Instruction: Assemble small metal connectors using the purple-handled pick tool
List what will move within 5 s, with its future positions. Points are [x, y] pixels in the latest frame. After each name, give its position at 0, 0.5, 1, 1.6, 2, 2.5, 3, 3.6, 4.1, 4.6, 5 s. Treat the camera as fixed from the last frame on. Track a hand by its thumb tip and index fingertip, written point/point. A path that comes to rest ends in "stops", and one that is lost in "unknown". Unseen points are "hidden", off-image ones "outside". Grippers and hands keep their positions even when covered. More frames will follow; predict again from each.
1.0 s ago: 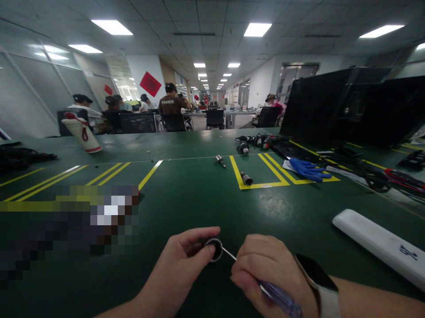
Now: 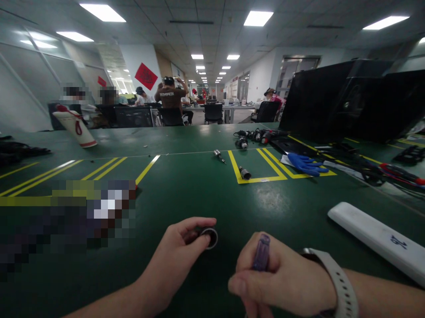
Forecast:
purple-handled pick tool: [260, 261] [255, 302] [252, 252] [249, 266] [260, 225] [259, 277] [252, 293] [250, 297] [232, 266] [256, 281] [260, 260]
right hand: [226, 286]/outside outside [224, 264]/[242, 287] [222, 287]/[244, 307] [242, 217]/[243, 246] [232, 266]/[229, 277] [225, 280]/[228, 285] [226, 275]/[228, 284] [226, 280]/[231, 289] [232, 266]/[229, 279] [236, 252]/[232, 269]

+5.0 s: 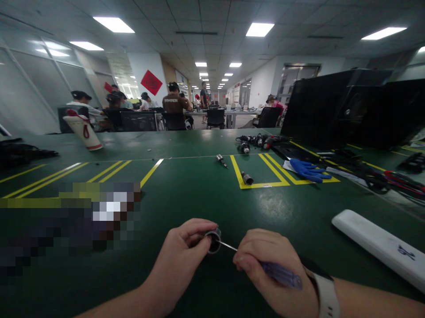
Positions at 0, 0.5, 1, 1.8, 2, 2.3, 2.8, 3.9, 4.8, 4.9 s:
cylindrical metal connector: [213, 240] [212, 239] [217, 242] [216, 241] [215, 242] [215, 243] [208, 227] [204, 195] stops
purple-handled pick tool: [264, 265] [262, 257] [251, 291] [232, 263] [232, 266] [232, 270] [233, 265] [231, 195] [226, 203] [226, 203]
left hand: [216, 236]/[221, 228] [216, 236]/[220, 226] [221, 242]/[221, 228] [221, 244]/[220, 229] [221, 244]/[220, 230] [220, 243]/[221, 231] [217, 231]/[215, 214] [218, 197]/[211, 197] stops
right hand: [241, 257]/[237, 274] [241, 247]/[237, 270] [225, 270]/[228, 281] [223, 279]/[232, 289] [222, 282]/[232, 293] [221, 287]/[234, 294] [232, 281]/[229, 290] [234, 189]/[233, 195] [226, 200]/[222, 205] [226, 201]/[222, 205]

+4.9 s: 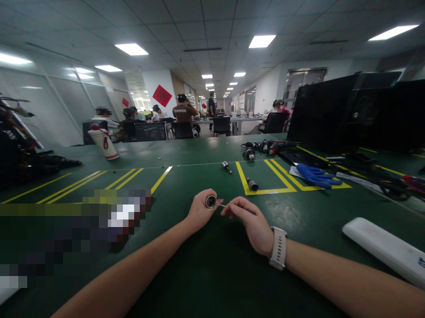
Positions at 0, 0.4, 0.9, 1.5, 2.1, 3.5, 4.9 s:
purple-handled pick tool: [231, 208] [230, 208] [231, 210] [231, 209] [232, 209] [240, 210] [235, 220]
right hand: [231, 206]/[227, 210] [231, 205]/[227, 211] [231, 206]/[228, 212] [231, 206]/[228, 212] [231, 205]/[229, 211] [234, 206]/[231, 215] [225, 215]/[222, 223]

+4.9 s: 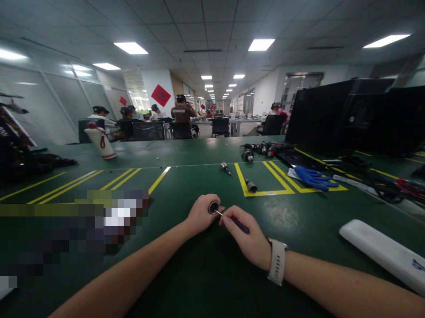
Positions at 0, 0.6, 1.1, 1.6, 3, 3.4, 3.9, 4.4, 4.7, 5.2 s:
cylindrical metal connector: [214, 208] [211, 205] [211, 203] [207, 200] [210, 202] [210, 204] stops
purple-handled pick tool: [235, 222] [232, 209] stops
left hand: [222, 208]/[218, 211] [222, 206]/[216, 209] [223, 206]/[216, 207] [220, 202]/[213, 204] [219, 204]/[213, 207] [220, 205]/[214, 208] [220, 204]/[215, 207] [220, 205]/[215, 208] stops
right hand: [225, 217]/[222, 225] [232, 203]/[229, 207] [232, 203]/[231, 208] [229, 207]/[226, 211] [229, 208]/[227, 213] [229, 208]/[229, 213] [230, 207]/[230, 212] [230, 208]/[230, 214] [231, 206]/[231, 211] [233, 205]/[231, 211]

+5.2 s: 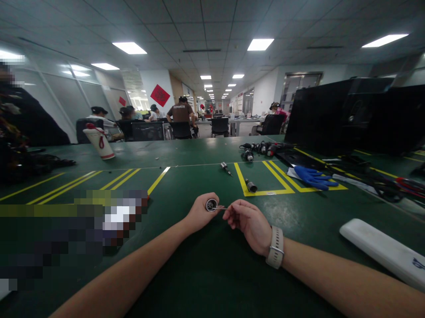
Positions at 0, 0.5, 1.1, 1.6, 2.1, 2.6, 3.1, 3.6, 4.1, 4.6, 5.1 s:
cylindrical metal connector: [212, 205] [213, 206] [217, 212] [217, 212] [217, 211] [217, 211] [215, 210] [216, 210] [216, 209] [217, 212] [215, 209]
left hand: [223, 208]/[218, 209] [225, 210]/[220, 211] [226, 216]/[222, 217] [228, 216]/[223, 218] [226, 215]/[221, 216] [227, 215]/[221, 217] [226, 214]/[221, 216] stops
right hand: [232, 205]/[231, 211] [234, 198]/[233, 209] [229, 200]/[232, 217] [228, 204]/[232, 222] [232, 200]/[233, 216] [228, 205]/[230, 222] [231, 201]/[232, 217] [233, 199]/[232, 213] [231, 201]/[231, 216] [231, 201]/[232, 215] [235, 199]/[234, 211]

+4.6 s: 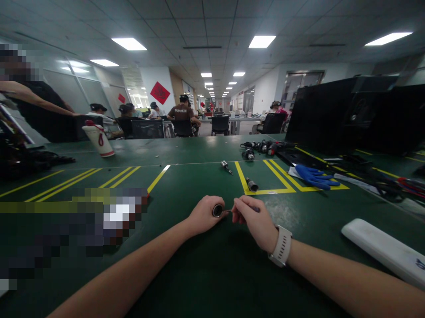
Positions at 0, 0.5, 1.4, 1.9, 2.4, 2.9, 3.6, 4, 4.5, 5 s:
cylindrical metal connector: [218, 210] [216, 207] [216, 207] [219, 208] [218, 225] hidden hidden hidden [200, 202] [207, 199]
purple-handled pick tool: [242, 210] [240, 209] [242, 207] [249, 203] [248, 208] [246, 210] [247, 210] [248, 207] [237, 203] [239, 200]
left hand: [227, 213]/[222, 215] [224, 211]/[220, 212] [228, 213]/[221, 212] [234, 221]/[225, 211] [232, 231]/[223, 227] [230, 255]/[222, 245] [221, 253]/[226, 236] [225, 254]/[230, 242] [200, 195]/[209, 198] [209, 203]/[212, 195]
right hand: [233, 200]/[233, 214] [237, 198]/[235, 210] [238, 195]/[238, 207] [243, 191]/[247, 204] [244, 193]/[254, 205] [233, 203]/[246, 216] [228, 209]/[243, 221] [230, 204]/[245, 218] [232, 207]/[231, 205] [230, 204]/[233, 207]

